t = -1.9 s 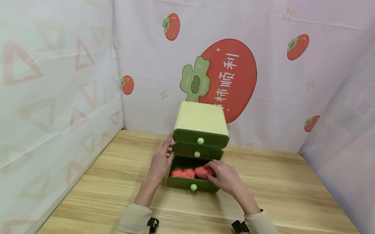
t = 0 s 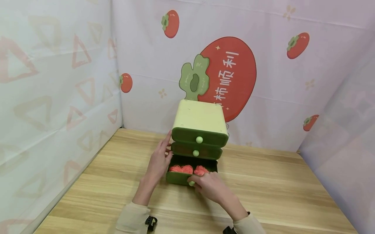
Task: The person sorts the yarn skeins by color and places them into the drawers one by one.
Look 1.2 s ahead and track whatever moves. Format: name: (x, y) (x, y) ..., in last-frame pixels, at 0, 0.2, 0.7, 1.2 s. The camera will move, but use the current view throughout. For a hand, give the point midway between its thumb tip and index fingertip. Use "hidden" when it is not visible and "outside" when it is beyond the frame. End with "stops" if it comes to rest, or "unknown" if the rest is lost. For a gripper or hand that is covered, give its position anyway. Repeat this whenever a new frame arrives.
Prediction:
green drawer with round knob: (192, 176) (192, 173) (192, 167) hidden
right hand: (191, 186) (191, 183) (192, 173) unknown

